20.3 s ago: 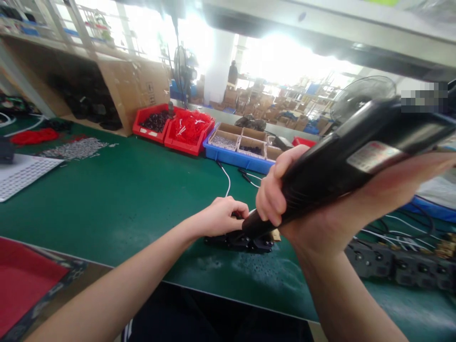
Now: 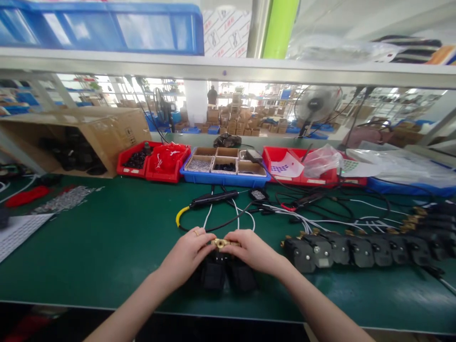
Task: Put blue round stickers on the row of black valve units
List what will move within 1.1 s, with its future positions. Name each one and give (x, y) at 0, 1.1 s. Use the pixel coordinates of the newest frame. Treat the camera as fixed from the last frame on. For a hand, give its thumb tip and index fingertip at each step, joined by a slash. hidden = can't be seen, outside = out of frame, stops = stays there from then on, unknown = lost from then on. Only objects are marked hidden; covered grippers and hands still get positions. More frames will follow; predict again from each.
black valve unit with brass fittings and white wires: (223, 267) (218, 246)
left hand: (213, 242)/(218, 243) (199, 257)/(204, 225)
right hand: (220, 249)/(225, 254) (240, 265)/(236, 228)

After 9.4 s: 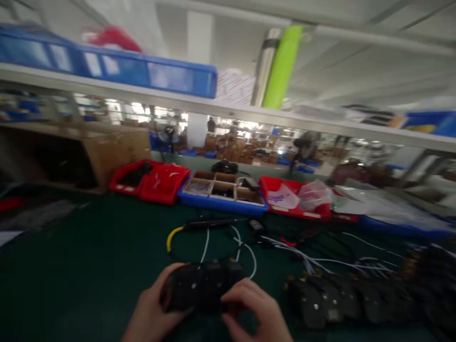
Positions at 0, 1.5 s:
black valve unit with brass fittings and white wires: (204, 287) (185, 292)
right hand: (223, 308)/(213, 302) (188, 284)/(184, 287)

